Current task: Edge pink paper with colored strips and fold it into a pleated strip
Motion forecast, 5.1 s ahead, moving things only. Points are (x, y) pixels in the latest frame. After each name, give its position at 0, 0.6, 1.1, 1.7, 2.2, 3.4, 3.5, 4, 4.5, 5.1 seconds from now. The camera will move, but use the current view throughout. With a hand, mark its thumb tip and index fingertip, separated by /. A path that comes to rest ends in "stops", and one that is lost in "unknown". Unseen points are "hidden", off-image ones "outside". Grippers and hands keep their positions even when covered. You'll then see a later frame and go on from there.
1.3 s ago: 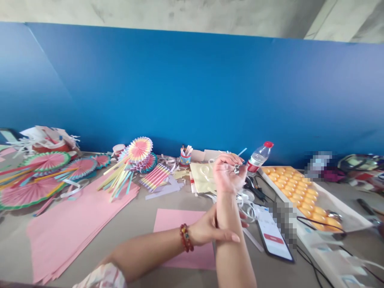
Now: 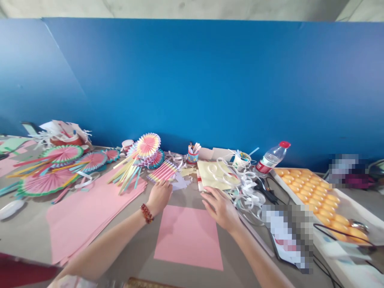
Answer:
lavender paper strip: (178, 186) (178, 186) (190, 188) (190, 215) (199, 213) (188, 207) (178, 196) (179, 192) stops
left hand: (171, 190)/(173, 190) (173, 187)/(174, 189) (180, 195)/(183, 196) (189, 213)/(187, 216) (186, 219)/(192, 215) (170, 200)/(173, 204) (166, 195)/(170, 196) (163, 195)/(168, 194) (165, 198)/(170, 195) (172, 199)/(176, 200)
right hand: (207, 200)/(201, 194) (235, 223)/(227, 217) (254, 222)/(250, 221) (205, 219)/(202, 206) (211, 209)/(207, 208) (208, 219)/(204, 214) (210, 217)/(206, 213) (257, 195)/(252, 194) (234, 183)/(232, 185) (238, 187)/(237, 191)

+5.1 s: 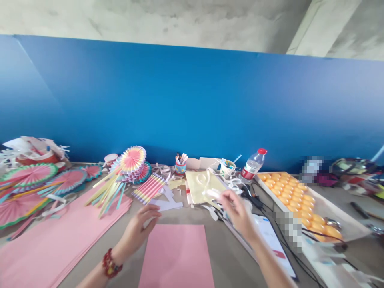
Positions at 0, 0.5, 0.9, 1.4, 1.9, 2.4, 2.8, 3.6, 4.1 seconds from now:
thin roll of double-sided tape: (216, 196) (182, 227) (182, 232) (190, 234) (194, 231) (207, 229) (204, 224) (202, 218) (201, 217)
left hand: (157, 217)/(162, 217) (171, 231)/(171, 233) (169, 238)/(167, 242) (160, 242)/(156, 250) (151, 235)/(148, 243) (152, 229)/(151, 233) (150, 224)/(152, 228) stops
right hand: (223, 197)/(222, 202) (192, 241)/(189, 245) (189, 246)/(186, 252) (195, 248)/(193, 253) (203, 242)/(201, 249) (207, 232)/(207, 236) (201, 225)/(199, 231) stops

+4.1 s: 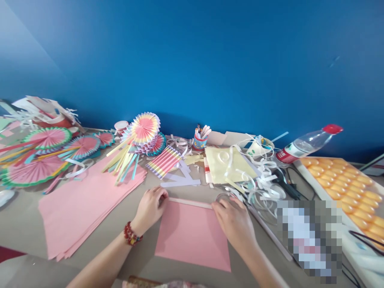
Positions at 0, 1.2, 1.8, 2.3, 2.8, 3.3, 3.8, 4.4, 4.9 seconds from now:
thin roll of double-sided tape: (224, 202) (223, 199) (223, 199) (223, 199) (224, 198) (224, 199) (224, 199) (231, 201) (232, 200)
left hand: (164, 198)/(167, 200) (165, 199)/(167, 200) (165, 199)/(167, 201) (165, 199)/(167, 201) (164, 198)/(167, 196) (164, 198)/(167, 197) (200, 221)/(212, 214) (206, 227)/(212, 216) (208, 224)/(211, 218)
right hand: (220, 206)/(215, 211) (217, 202)/(213, 207) (217, 203)/(213, 207) (217, 202)/(213, 207) (217, 202)/(213, 205) (217, 203)/(213, 206) (218, 204)/(214, 207) (228, 207)/(226, 210) (230, 210)/(228, 211)

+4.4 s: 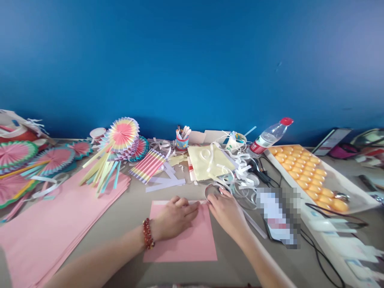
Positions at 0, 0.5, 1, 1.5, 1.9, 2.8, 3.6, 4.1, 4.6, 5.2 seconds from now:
thin roll of double-sided tape: (214, 194) (214, 193) (215, 193) (217, 194) (218, 194) (225, 213) (210, 233) (226, 242) (228, 244) (227, 241)
left hand: (193, 223)/(197, 212) (195, 220)/(197, 214) (198, 226)/(198, 216) (202, 230)/(200, 216) (208, 230)/(208, 212) (205, 227)/(209, 219) (170, 224)/(167, 229) (146, 240)/(143, 246) (145, 246)/(144, 253) (143, 250)/(145, 255)
right hand: (211, 200)/(210, 204) (213, 203)/(211, 204) (212, 202)/(211, 204) (213, 202)/(212, 204) (216, 206)/(212, 208) (227, 227)/(226, 231) (217, 247)/(219, 255) (227, 251)/(230, 257) (224, 256)/(218, 258) (224, 256)/(218, 262)

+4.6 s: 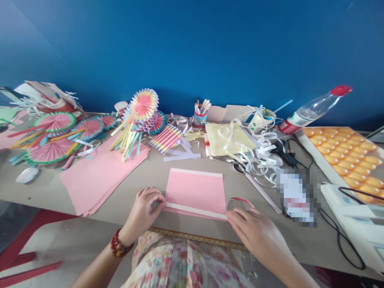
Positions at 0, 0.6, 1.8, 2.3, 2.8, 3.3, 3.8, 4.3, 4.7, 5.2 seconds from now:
pink paper sheet: (196, 193) (196, 193) (196, 193) (196, 193) (196, 193) (196, 193) (196, 193) (192, 196) (181, 186) (179, 184)
thin roll of double-sided tape: (240, 210) (238, 208) (238, 209) (238, 208) (238, 209) (238, 210) (240, 209) (240, 207) (228, 189) (228, 186)
left hand: (164, 201)/(163, 205) (162, 203)/(163, 207) (161, 204)/(163, 208) (161, 205)/(163, 207) (161, 205)/(163, 207) (161, 205)/(163, 207) (159, 202)/(160, 201) (212, 232)/(219, 226) (203, 214)/(209, 203) (201, 206)/(210, 201)
right hand: (234, 218)/(228, 220) (234, 219)/(228, 223) (235, 219)/(227, 223) (234, 219)/(227, 223) (234, 220)/(225, 222) (233, 221)/(223, 220) (230, 217)/(224, 217) (230, 215)/(225, 215) (224, 196)/(223, 196) (223, 192)/(220, 190)

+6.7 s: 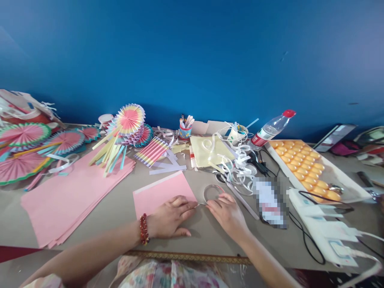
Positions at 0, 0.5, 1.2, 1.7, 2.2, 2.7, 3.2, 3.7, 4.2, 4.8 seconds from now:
pink paper sheet: (165, 194) (166, 196) (174, 202) (171, 202) (173, 203) (176, 202) (175, 211) (183, 218) (184, 203) (188, 193)
thin roll of double-sided tape: (214, 195) (230, 202) (234, 210) (234, 210) (234, 210) (234, 210) (234, 210) (234, 210) hidden hidden
left hand: (192, 238)/(197, 211) (191, 238)/(199, 215) (161, 204)/(164, 183) (146, 191)/(148, 180) (154, 186)/(155, 180) (158, 189)/(162, 183) (184, 187)/(182, 186) (170, 191)/(167, 195) (151, 184)/(155, 184) (158, 200)/(158, 213)
right hand: (212, 203)/(213, 208) (226, 205)/(223, 203) (198, 213)/(189, 199) (198, 214)/(190, 200) (193, 201)/(187, 187) (190, 189)/(185, 179) (191, 186)/(188, 188) (198, 194)/(204, 199) (216, 192)/(213, 195) (214, 193)/(210, 189)

